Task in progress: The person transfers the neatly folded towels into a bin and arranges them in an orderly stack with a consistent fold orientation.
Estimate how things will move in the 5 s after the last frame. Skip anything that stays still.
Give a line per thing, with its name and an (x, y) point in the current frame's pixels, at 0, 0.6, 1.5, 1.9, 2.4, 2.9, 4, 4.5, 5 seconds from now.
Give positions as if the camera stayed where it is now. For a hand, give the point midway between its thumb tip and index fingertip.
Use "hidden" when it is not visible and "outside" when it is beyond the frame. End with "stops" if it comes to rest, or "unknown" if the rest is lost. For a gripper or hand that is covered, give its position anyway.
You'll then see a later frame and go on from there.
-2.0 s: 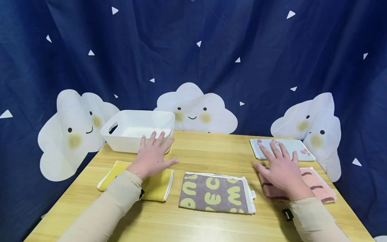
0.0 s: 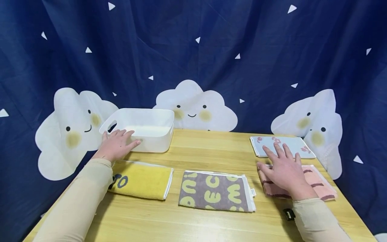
white plastic bin: (138, 130) (139, 130) (139, 130) (141, 130) (142, 131) (145, 131) (157, 133) (164, 133) (173, 135)
left hand: (134, 136) (133, 138) (134, 138) (137, 137) (141, 138) (144, 138) (156, 142) (163, 144) (172, 146)

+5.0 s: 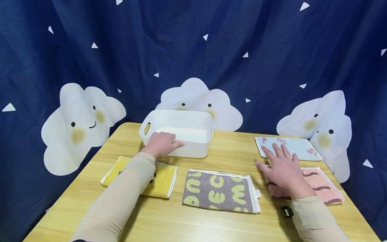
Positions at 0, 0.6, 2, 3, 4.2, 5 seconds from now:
white plastic bin: (178, 133) (188, 134) (208, 136) (215, 135) (220, 135) (220, 135)
left hand: (177, 145) (187, 147) (208, 148) (215, 148) (218, 140) (191, 170)

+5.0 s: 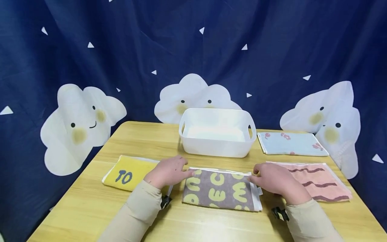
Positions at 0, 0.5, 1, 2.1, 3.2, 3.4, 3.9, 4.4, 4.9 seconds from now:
purple towel with yellow letters: (221, 190) (221, 188) (220, 189) (217, 171) (215, 135) (214, 128) (216, 124) (215, 124) (212, 135)
left hand: (190, 169) (188, 183) (189, 188) (184, 168) (184, 131) (184, 124) (189, 117) (189, 118) (190, 122)
right hand: (251, 179) (250, 189) (249, 192) (247, 171) (249, 133) (247, 126) (246, 122) stops

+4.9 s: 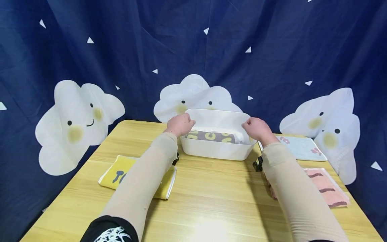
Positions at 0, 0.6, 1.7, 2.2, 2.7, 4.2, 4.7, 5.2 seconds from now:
yellow towel with TO lettering: (138, 177) (138, 177) (138, 177) (138, 177) (141, 179) (164, 179) (188, 181) (213, 184)
left hand: (191, 123) (192, 124) (189, 135) (179, 145) (162, 173) (172, 184) (196, 187) (221, 190)

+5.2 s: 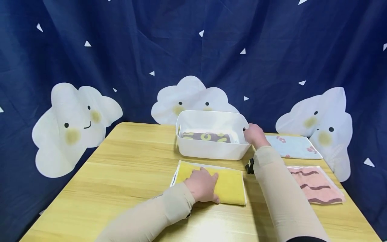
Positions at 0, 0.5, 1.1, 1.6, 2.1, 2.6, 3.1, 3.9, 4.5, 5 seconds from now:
yellow towel with TO lettering: (210, 183) (214, 183) (212, 183) (212, 183) (212, 183) (212, 184) (213, 184) (213, 174) (213, 162) (214, 153)
left hand: (218, 189) (219, 187) (193, 169) (182, 172) (180, 179) (181, 184) (181, 183) (178, 173) (177, 163) (178, 153)
right hand: (248, 130) (247, 128) (254, 142) (249, 178) (246, 183) (243, 187) (243, 184) (242, 166) (245, 160) (248, 149)

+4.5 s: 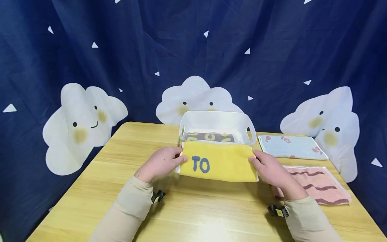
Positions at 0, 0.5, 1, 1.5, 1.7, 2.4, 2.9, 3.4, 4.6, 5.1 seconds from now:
yellow towel with TO lettering: (218, 161) (219, 152) (218, 131) (217, 122) (218, 123) (219, 135) stops
left hand: (182, 162) (183, 151) (185, 129) (187, 121) (189, 121) (190, 125) (189, 122) (180, 126) stops
right hand: (250, 160) (253, 149) (252, 129) (246, 122) (244, 122) (247, 125) (245, 124) (242, 124) (283, 179) (281, 178)

